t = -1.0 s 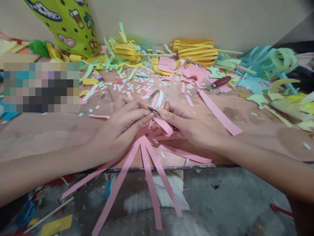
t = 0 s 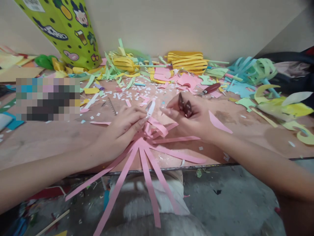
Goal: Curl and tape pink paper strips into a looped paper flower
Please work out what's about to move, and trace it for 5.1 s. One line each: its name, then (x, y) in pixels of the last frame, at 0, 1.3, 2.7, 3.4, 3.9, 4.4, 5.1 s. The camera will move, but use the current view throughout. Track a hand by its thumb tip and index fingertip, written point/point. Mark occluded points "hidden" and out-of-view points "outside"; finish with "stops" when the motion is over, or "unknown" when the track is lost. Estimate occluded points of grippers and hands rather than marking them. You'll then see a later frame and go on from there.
pink paper strip flower: (141, 141) (149, 140) (146, 136) (140, 136) (139, 133) stops
thin white tape roll: (151, 109) (170, 91) (167, 99) (162, 113) (174, 104) stops
dark metal thread snips: (184, 106) (180, 101) (170, 113) (171, 113) (185, 90) (181, 93) (177, 94)
left hand: (145, 119)/(149, 129) (148, 127)/(153, 116) (148, 112)/(144, 107) (148, 110)/(145, 109) (159, 106)/(154, 100) (160, 103)/(155, 102) (154, 110)/(149, 108)
right hand: (162, 113)/(165, 111) (164, 101)/(181, 106) (161, 114)/(171, 116) (162, 116)/(154, 110) (171, 90)/(167, 88) (169, 94)/(167, 90) (167, 96)/(164, 92)

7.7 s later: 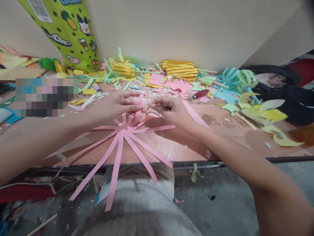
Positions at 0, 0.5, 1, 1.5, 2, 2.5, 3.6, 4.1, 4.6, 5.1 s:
pink paper strip flower: (125, 129) (118, 129) (119, 129) (125, 133) (123, 129) stops
thin white tape roll: (155, 111) (159, 117) (157, 120) (157, 119) (159, 118) (157, 120) stops
dark metal thread snips: (165, 107) (167, 104) (164, 109) (165, 107) (167, 105) (164, 110) (163, 113) stops
left hand: (144, 107)/(145, 97) (140, 108)/(143, 119) (142, 112)/(147, 118) (134, 136)/(152, 132) (139, 117)/(140, 121) (141, 114)/(144, 116) (142, 114)/(144, 108) (141, 115)/(141, 108) (141, 116)/(142, 111) (141, 116)/(141, 111)
right hand: (151, 105)/(153, 112) (150, 103)/(153, 108) (143, 111)/(148, 115) (146, 107)/(149, 112) (149, 104)/(152, 110) (146, 109)/(147, 113) (144, 115)/(146, 119) (145, 117)/(148, 120) (146, 117)/(150, 119) (143, 118)/(150, 120)

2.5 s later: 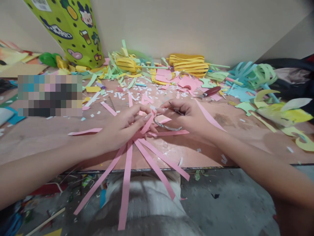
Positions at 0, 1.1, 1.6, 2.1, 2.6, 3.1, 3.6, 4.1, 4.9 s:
left hand: (152, 116)/(154, 118) (153, 116)/(154, 109) (152, 117)/(152, 109) (152, 119)/(153, 113) stops
right hand: (158, 110)/(157, 114) (155, 117)/(156, 121) (156, 119)/(159, 122) (157, 119)/(160, 121) (154, 120)/(161, 122) stops

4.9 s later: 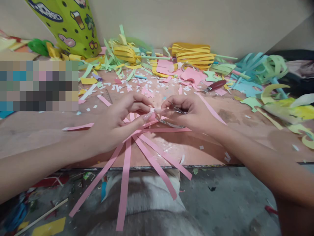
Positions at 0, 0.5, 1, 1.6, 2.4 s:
thin white tape roll: (171, 120) (171, 120) (167, 122) (160, 119) (159, 95)
dark metal thread snips: (180, 110) (180, 110) (179, 113) (176, 116) (195, 94)
left hand: (152, 115)/(153, 107) (151, 115)/(152, 107) (154, 117)/(150, 126) (157, 123)/(158, 131) (152, 111)/(157, 116)
right hand: (154, 114)/(160, 117) (154, 114)/(161, 116) (161, 118)/(155, 118) (160, 122)/(147, 98) (198, 75)/(179, 103)

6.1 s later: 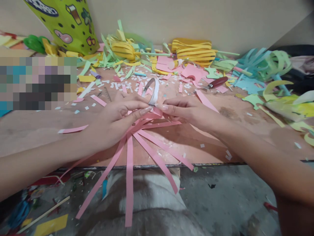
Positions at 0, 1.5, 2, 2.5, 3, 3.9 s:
thin white tape roll: (152, 92) (162, 96) (189, 69) (188, 62) (183, 74) (182, 77)
dark metal thread snips: hidden (183, 83) (220, 53) (215, 54) (202, 66) (200, 67)
left hand: (150, 109)/(154, 118) (145, 99)/(142, 106) (170, 94)/(173, 82) (178, 106)/(174, 109) (176, 102)/(170, 105) (158, 122)/(157, 112)
right hand: (159, 107)/(166, 121) (168, 85)/(175, 97) (201, 49)/(201, 70) (194, 58)/(199, 72) (187, 68)/(193, 77) (185, 68)/(192, 79)

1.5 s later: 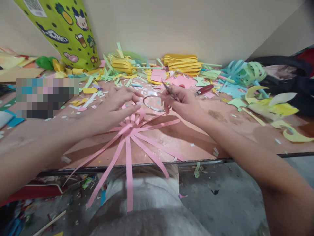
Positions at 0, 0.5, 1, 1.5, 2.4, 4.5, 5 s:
thin white tape roll: (155, 104) (174, 82) (173, 76) (171, 85) (170, 87) (164, 92) (161, 95)
dark metal thread snips: (170, 92) (196, 69) (192, 70) (185, 79) (183, 80) (177, 84) (174, 86)
left hand: (140, 106)/(138, 112) (162, 101)/(165, 92) (171, 111)/(168, 114) (169, 108)/(164, 111) (154, 126)/(153, 117) unknown
right hand: (159, 95)/(166, 103) (181, 67)/(184, 82) (177, 73)/(183, 83) (173, 81)/(179, 87) (171, 80)/(178, 89) (166, 87)/(170, 94) (165, 89)/(168, 96)

